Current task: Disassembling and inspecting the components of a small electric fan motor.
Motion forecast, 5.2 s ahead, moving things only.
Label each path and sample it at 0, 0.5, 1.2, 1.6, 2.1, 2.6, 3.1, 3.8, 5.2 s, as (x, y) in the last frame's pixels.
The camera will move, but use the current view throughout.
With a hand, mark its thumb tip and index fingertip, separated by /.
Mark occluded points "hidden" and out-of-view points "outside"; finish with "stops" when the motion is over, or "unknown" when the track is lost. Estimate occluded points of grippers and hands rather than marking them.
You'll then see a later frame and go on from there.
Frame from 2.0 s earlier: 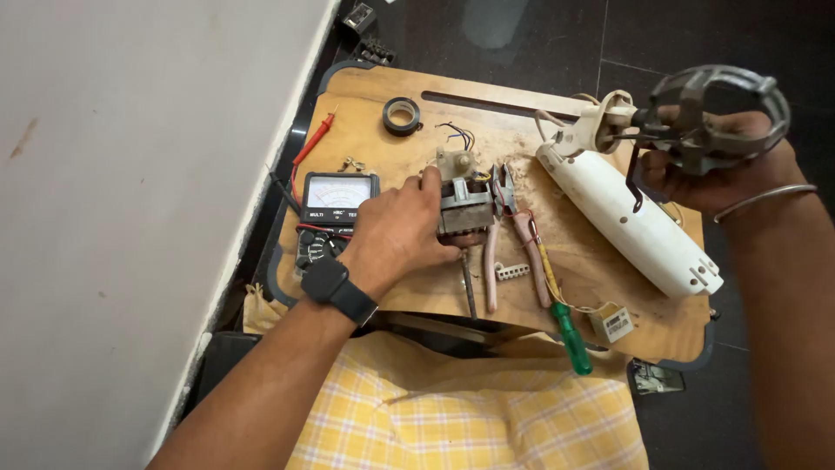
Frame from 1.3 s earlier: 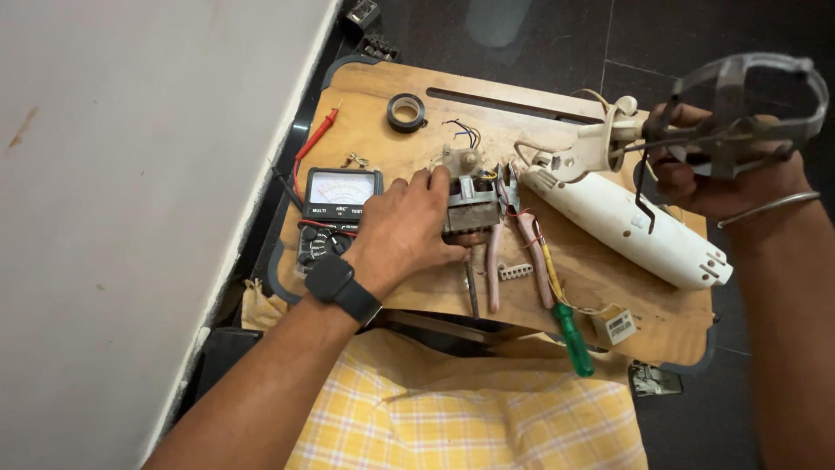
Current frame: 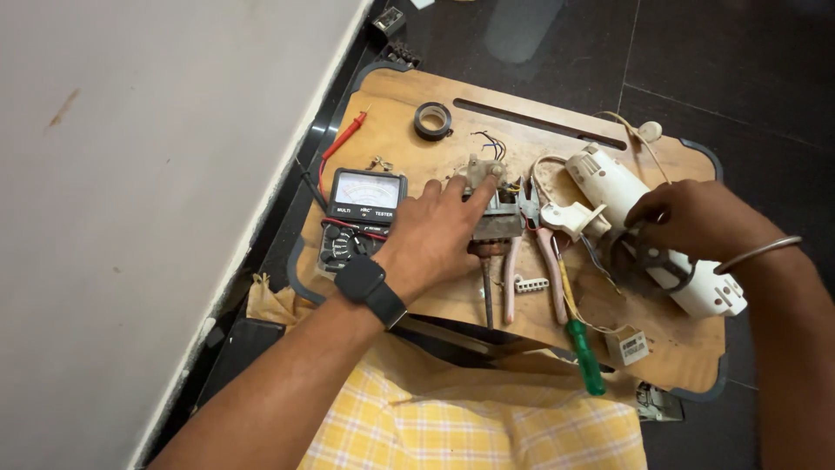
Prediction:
grey metal motor cage bracket: (648, 261) (659, 263) (659, 263) (659, 263) (659, 263) (662, 263) (660, 250) (641, 232) (649, 245)
white plastic fan body: (652, 228) (651, 229) (651, 229) (651, 229) (651, 229) (633, 197) (656, 224) (664, 229) (669, 223)
small white capacitor with wires: (629, 346) (629, 346) (629, 346) (629, 346) (629, 346) (629, 346) (629, 346) (629, 346) (661, 310)
left hand: (474, 261)/(490, 176) (475, 266)/(498, 170) (473, 262)/(488, 176) (478, 261)/(489, 175) (476, 263)/(490, 180) (477, 260)/(490, 178) (480, 261)/(487, 176) (481, 264)/(490, 176) (516, 261)/(513, 176)
right hand: (646, 232)/(637, 218) (634, 198)/(637, 180) (623, 187)/(622, 172) (601, 194)/(600, 172) (542, 225)/(532, 201) (623, 215)/(632, 204) (661, 228)/(646, 207) (646, 200)/(649, 184) (643, 343)/(633, 303)

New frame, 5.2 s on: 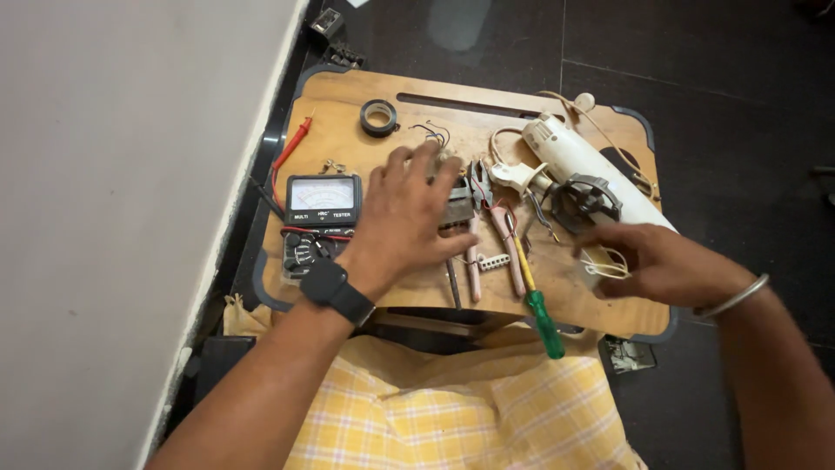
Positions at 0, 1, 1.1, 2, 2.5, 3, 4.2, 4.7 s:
small white capacitor with wires: (605, 266) (614, 268) (619, 277) (600, 263) (602, 261) (613, 335) (422, 171) (343, 155)
left hand: (468, 240)/(453, 159) (463, 190)/(463, 170) (459, 188)/(454, 170) (456, 214)/(449, 185) (475, 216)/(465, 200) (533, 261)/(538, 234) (397, 105)/(407, 113) (342, 100)/(338, 106)
right hand: (593, 299)/(582, 265) (584, 272)/(601, 244) (600, 300)/(613, 275) (600, 252)/(607, 259) (609, 220)/(598, 236) (579, 257)/(565, 267) (507, 214)/(494, 197) (522, 206)/(521, 199)

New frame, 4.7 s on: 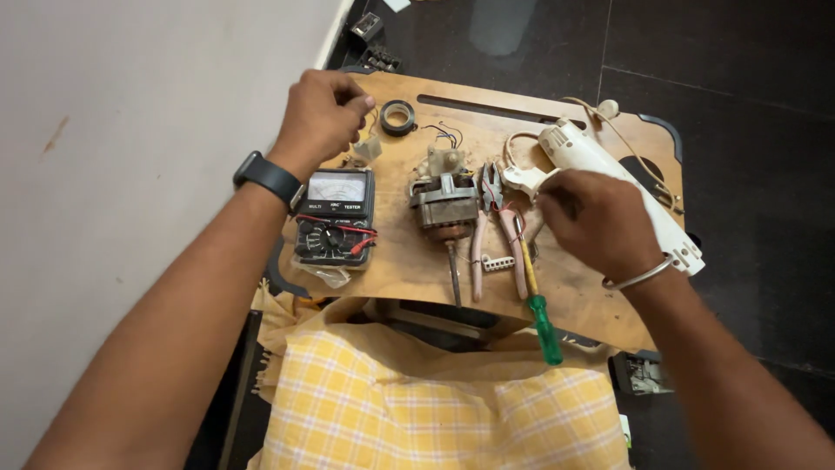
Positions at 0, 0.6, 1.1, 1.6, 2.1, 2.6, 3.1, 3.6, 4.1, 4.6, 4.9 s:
motor stator with copper windings: (449, 213) (449, 213) (449, 213) (449, 213) (446, 217) (460, 205) (453, 211) (487, 237) (534, 268) (561, 271) (540, 243)
motor end cover with white gearbox: (444, 176) (444, 176) (444, 176) (444, 176) (439, 175) (439, 163) (424, 139) (421, 137) (421, 140) (445, 178) (446, 173)
metal rotor with shaft: (451, 258) (451, 258) (451, 258) (451, 258) hidden hidden hidden (467, 205) (484, 200) (502, 195) (512, 193)
small white capacitor with wires: (368, 149) (383, 168) stops
left hand: (371, 98)/(367, 104) (389, 96)/(386, 94) (450, 234)/(445, 167) (448, 194)/(409, 174) (462, 194)/(458, 186) (474, 172)/(475, 161) (452, 145)/(430, 134) (447, 132)/(438, 129) (400, 111)/(422, 127) (477, 196)/(411, 148) (469, 206)/(430, 140)
right hand: (538, 205)/(537, 198) (650, 151)/(652, 137) (695, 145)/(723, 128) (630, 145)/(639, 140) (421, 253)/(483, 197) (459, 229)/(516, 179) (463, 232)/(513, 177) (494, 255)/(542, 205) (537, 291)/(551, 217) (562, 295)/(605, 213) (540, 269)/(586, 192)

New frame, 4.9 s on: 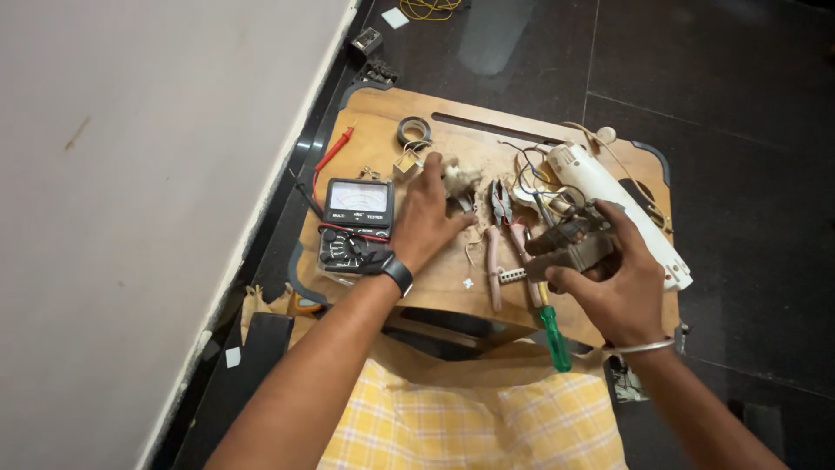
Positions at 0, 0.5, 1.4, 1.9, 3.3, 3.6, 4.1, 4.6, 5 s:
motor stator with copper windings: (571, 251) (550, 237) (510, 216) (496, 194) (398, 107) (375, 129) (393, 140) (389, 143) (404, 139)
motor end cover with white gearbox: (457, 183) (442, 192) stops
metal rotor with shaft: (538, 204) (538, 202) (509, 197) (506, 210) (530, 202) (520, 213) (520, 210) (558, 237) (551, 256)
left hand: (477, 216)/(443, 151) (513, 214)/(484, 207) (527, 245)/(501, 196) (505, 198)/(495, 185) (412, 103)/(396, 103) (374, 106)/(372, 119) (387, 123)/(396, 132) (382, 131)/(373, 133) (414, 133)/(384, 88)
right hand: (550, 277)/(594, 205) (544, 253)/(586, 191) (563, 241)/(555, 201) (524, 240)/(524, 240) (557, 228)/(540, 248) (553, 235)/(555, 246) (548, 236)/(552, 248) (593, 256)/(597, 264) (580, 283)/(591, 272)

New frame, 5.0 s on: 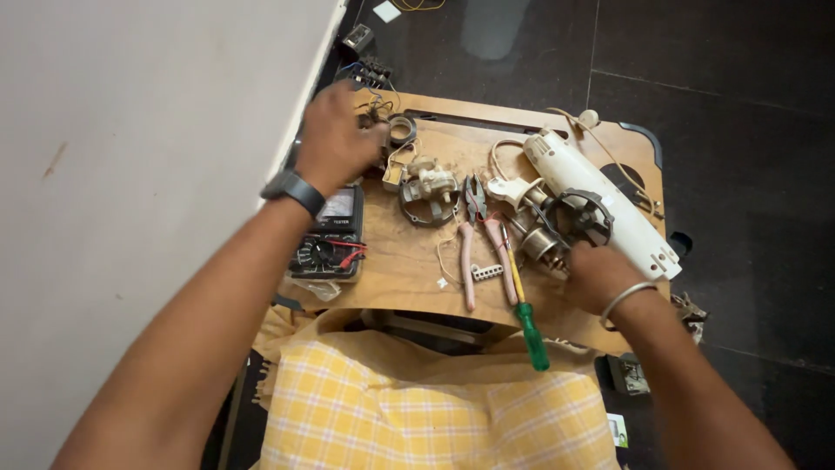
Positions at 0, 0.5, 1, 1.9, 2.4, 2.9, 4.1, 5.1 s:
grey metal motor cage bracket: (581, 218) (581, 218) (581, 218) (581, 218) (581, 218) (581, 218) (558, 222) (560, 225)
white plastic fan body: (601, 205) (601, 205) (601, 205) (601, 205) (601, 205) (585, 200) (555, 182) (476, 182)
motor end cover with white gearbox: (429, 193) (441, 192) (455, 173) (477, 211) (434, 188) (419, 161) (425, 166) (434, 171)
left hand: (384, 130)/(353, 88) (449, 205)/(433, 163) (457, 206)/(441, 138) (477, 253)/(431, 146) (429, 174)/(439, 159) (406, 145)/(411, 143) (409, 149)/(417, 149) (408, 145)/(432, 151)
right hand: (567, 272)/(580, 260) (560, 286)/(572, 280) (544, 273)/(563, 281) (475, 249)/(477, 205) (518, 223)/(525, 225) (614, 261)/(652, 213) (604, 233)/(603, 208) (619, 223)/(632, 216)

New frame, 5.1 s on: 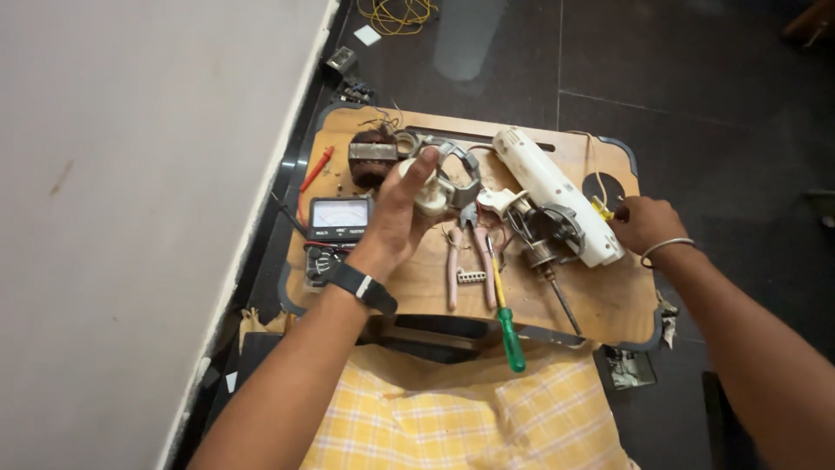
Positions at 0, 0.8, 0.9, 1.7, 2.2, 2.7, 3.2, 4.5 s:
motor end cover with white gearbox: (441, 180) (461, 186) (456, 184) (479, 185) (462, 188) (458, 202) (460, 204) (428, 175)
yellow tester screwdriver: (604, 209) (619, 166) (554, 185) (525, 195) (547, 192) (560, 197) (556, 203) (523, 261)
left hand: (430, 156)/(442, 161) (433, 176)/(443, 167) (430, 183)/(444, 151) (439, 165)/(464, 165) (429, 163)/(466, 169) (433, 168)/(453, 181) (439, 171)/(461, 179) (399, 147)/(423, 146)
right hand: (606, 225)/(618, 217) (626, 170)/(608, 162) (559, 202)/(548, 185) (507, 211)/(504, 225) (546, 190)/(527, 213) (548, 199)/(545, 188) (541, 203)/(536, 192) (516, 317)/(506, 304)

